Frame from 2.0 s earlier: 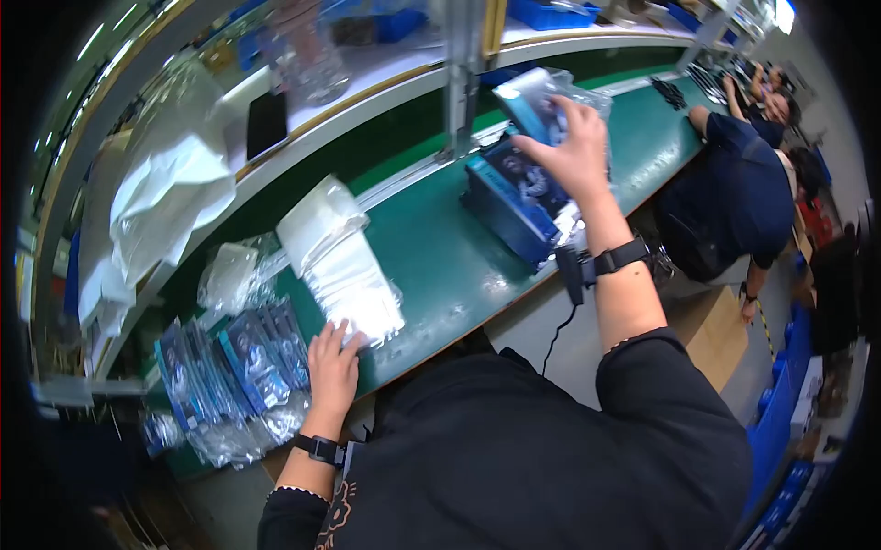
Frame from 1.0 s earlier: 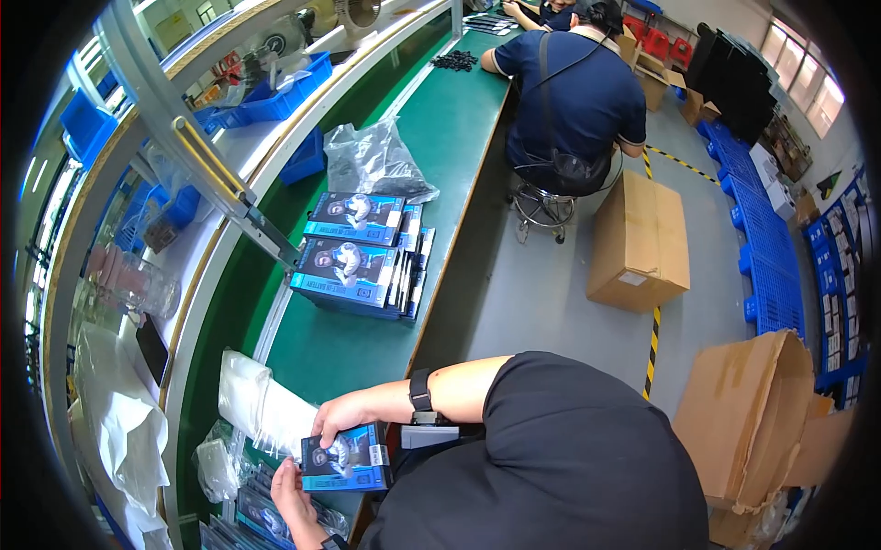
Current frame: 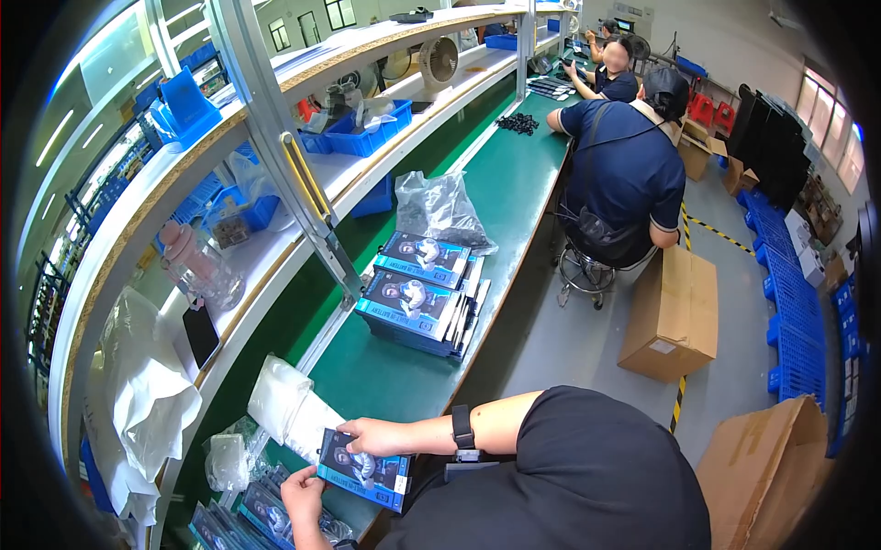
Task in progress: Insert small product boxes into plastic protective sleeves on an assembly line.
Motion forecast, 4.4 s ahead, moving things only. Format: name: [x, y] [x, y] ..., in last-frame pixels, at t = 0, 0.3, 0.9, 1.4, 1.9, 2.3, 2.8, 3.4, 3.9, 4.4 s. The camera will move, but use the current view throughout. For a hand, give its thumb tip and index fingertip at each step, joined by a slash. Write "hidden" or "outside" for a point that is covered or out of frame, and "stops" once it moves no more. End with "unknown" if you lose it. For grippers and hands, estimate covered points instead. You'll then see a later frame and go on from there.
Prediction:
blue product box: [365, 470] [370, 466] [319, 483] [330, 492] [270, 515] [266, 522] stops
blue product box: [409, 302] [409, 302] [409, 302] [409, 302] [409, 302] [407, 301] [371, 388] [383, 463] [375, 455] [329, 468]
clear plastic sleeve: [314, 429] [318, 429] [313, 479] [358, 447] [275, 519] [271, 527] stops
clear plastic sleeve: hidden hidden hidden hidden [325, 439] [325, 439] [324, 442] [321, 435] [321, 437] [323, 465]
left hand: [320, 481]/[315, 467] [335, 480]/[331, 463] [311, 490]/[302, 474] [305, 474]/[342, 460] [299, 529]/[268, 511] [341, 497]/[337, 492] [339, 464]/[337, 456] [332, 472]/[331, 464] [344, 470]/[340, 454] [302, 460]/[315, 449]
right hand: [349, 452]/[336, 434] [355, 442]/[358, 434] [362, 501]/[323, 459] [317, 482]/[304, 478] [340, 461]/[327, 458] [395, 337]/[389, 281] [355, 372]/[353, 380] [363, 447]/[353, 446] [358, 433]/[367, 430] [370, 487]/[320, 432]

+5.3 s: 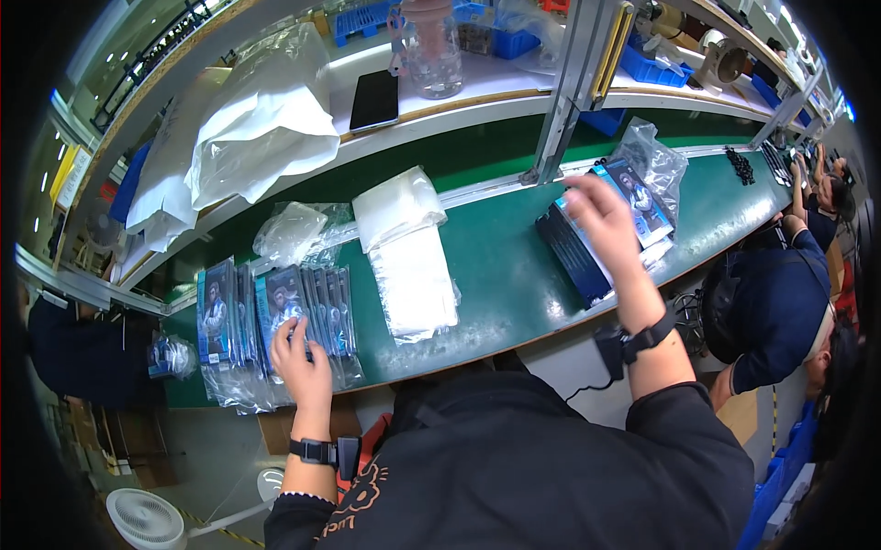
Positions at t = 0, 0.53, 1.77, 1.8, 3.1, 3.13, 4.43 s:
blue product box: [636, 201] [626, 172] [461, 331] [461, 331] [295, 295] [291, 301] hidden
pile of sleeved blue boxes: [273, 330] [273, 330] [273, 330] [273, 330] [273, 330] [273, 330] [238, 348]
clear plastic sleeve: [414, 282] [416, 280] [419, 271] [420, 271] [296, 300] [292, 306] hidden
left hand: [309, 347]/[301, 321] [403, 338]/[411, 328] [406, 310]/[415, 296] [408, 310]/[418, 295] [316, 335]/[293, 295] [314, 338]/[290, 300] [182, 336]/[212, 331]
right hand: [569, 198]/[566, 186] [609, 197]/[640, 167] [460, 308]/[457, 286] [459, 307]/[458, 286] [386, 353]/[368, 327] [382, 354]/[367, 329] [254, 310]/[294, 311]

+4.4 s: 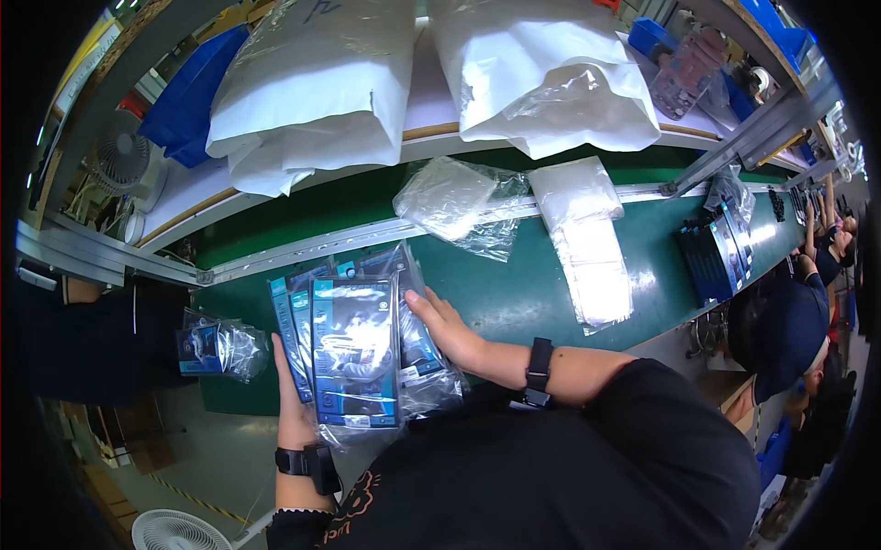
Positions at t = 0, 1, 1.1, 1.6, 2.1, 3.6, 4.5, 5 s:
blue product box: [721, 250] [721, 250] [721, 250] [721, 253] [712, 252] [644, 324] [640, 323] [615, 346]
pile of sleeved blue boxes: [361, 344] [332, 336] stops
clear plastic sleeve: [595, 269] [595, 269] [595, 269] [595, 269] [593, 275] [607, 262] [614, 274] [609, 315]
left hand: [275, 335]/[323, 324] [233, 331]/[253, 316] [219, 335]/[232, 323] [526, 343]/[530, 331] [573, 315]/[580, 308] [604, 310]/[617, 292] [605, 292]/[588, 287] [595, 304]/[598, 292]
right hand: [414, 295]/[432, 291] [296, 328]/[328, 321] [328, 330]/[345, 302] [705, 233]/[738, 221] [699, 266]/[715, 229] [642, 299]/[628, 296] [648, 296]/[640, 262] [638, 320]/[629, 308]

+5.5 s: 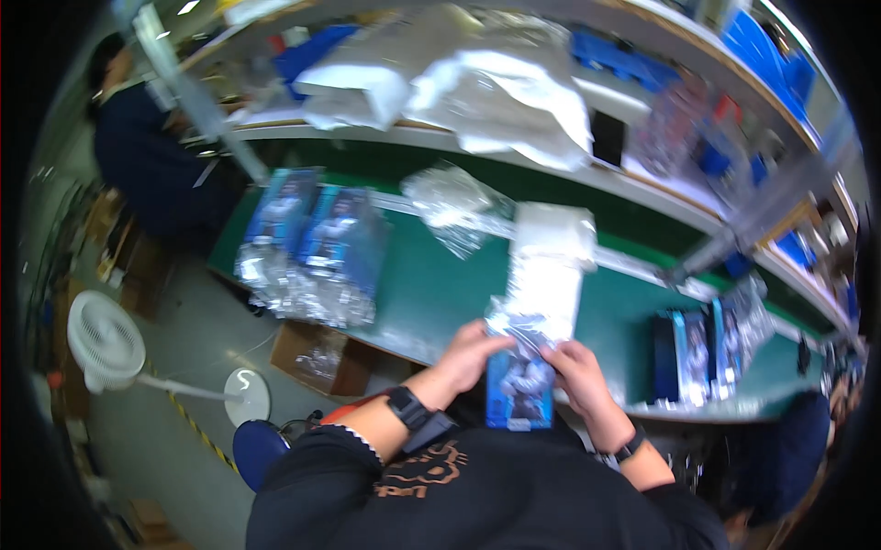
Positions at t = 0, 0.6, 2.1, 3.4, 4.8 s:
blue product box: [520, 374] [536, 316] [328, 228] [328, 228] hidden
blue product box: [727, 344] [727, 344] [722, 336] [555, 368] [610, 288]
clear plastic sleeve: [523, 344] [534, 311] [324, 236] [324, 236] hidden
clear plastic sleeve: [545, 286] [545, 286] [545, 286] [545, 293] [594, 297]
left hand: [512, 343]/[520, 331] [529, 318]/[542, 317] [490, 342]/[504, 328] [508, 315]/[515, 312] [535, 303]/[552, 309]
right hand: [548, 351]/[544, 357] [556, 368]/[585, 307] [703, 335]/[739, 327] [558, 345]/[556, 325] [569, 336]/[597, 275]

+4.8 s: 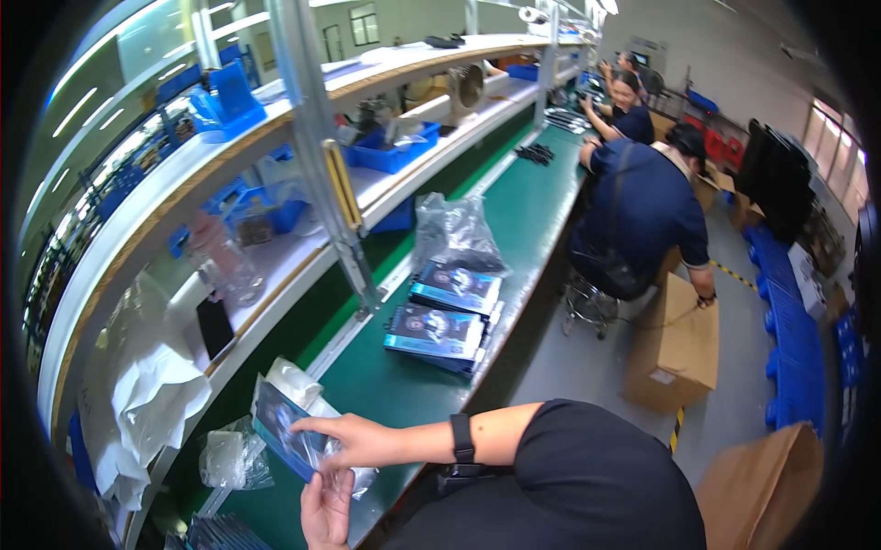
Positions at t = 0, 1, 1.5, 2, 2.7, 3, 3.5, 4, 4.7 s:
blue product box: [293, 432] outside outside outside outside outside outside outside hidden
blue product box: [435, 331] [435, 331] [426, 331] [405, 413] [394, 475] [387, 472] [362, 485] [351, 467] outside
clear plastic sleeve: [303, 440] outside outside outside outside outside outside outside hidden
clear plastic sleeve: hidden [333, 451] [333, 451] [330, 447] [325, 443] [320, 443] [358, 481] [347, 465] outside
left hand: [303, 475]/[320, 458] outside [318, 509]/[307, 495] [346, 478]/[344, 471] [330, 478]/[330, 472] [334, 477]/[332, 464] [323, 470]/[334, 460] [327, 473]/[375, 471] outside
right hand: [334, 468]/[289, 426] [380, 454]/[362, 447] [424, 353]/[419, 304] [384, 395]/[383, 413] [375, 456]/[368, 458] [367, 450]/[364, 441] [354, 471]/[363, 466] [334, 441]/[322, 435] [375, 427]/[365, 423]

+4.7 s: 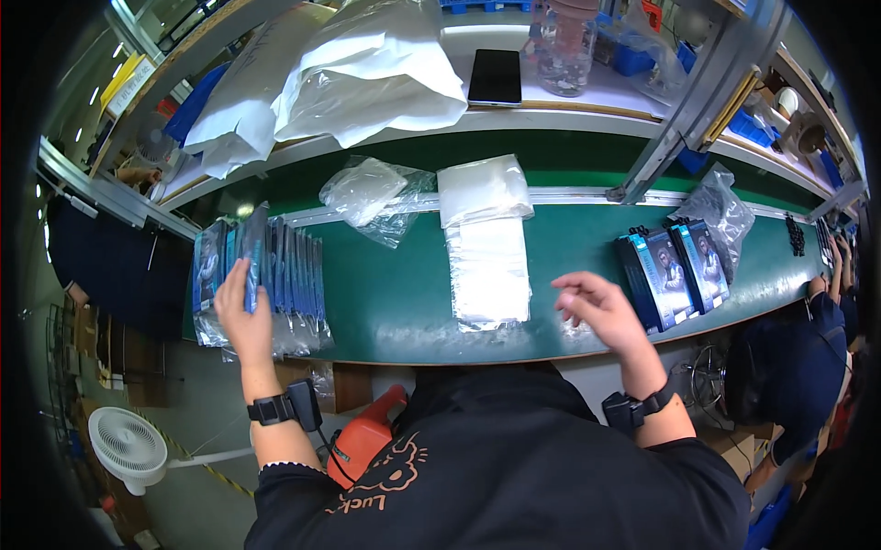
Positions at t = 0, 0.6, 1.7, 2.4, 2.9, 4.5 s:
blue product box: [702, 263] [691, 267] [519, 344] [515, 334] [509, 268] [379, 307]
blue product box: [663, 278] [663, 278] [663, 278] [663, 278] [663, 278] [563, 315]
clear plastic sleeve: [489, 272] [489, 272] [496, 262] [517, 327] [512, 267] [378, 312]
left hand: [253, 291]/[243, 260] [425, 308]/[430, 289] [459, 295]/[461, 289] [466, 273]/[463, 264] [481, 293]/[498, 290] [458, 312]/[468, 304]
right hand: [568, 298]/[558, 285] [654, 267]/[689, 239] [522, 317]/[509, 299] [523, 306]/[533, 310] [512, 329]/[534, 253] [564, 279]/[535, 302]

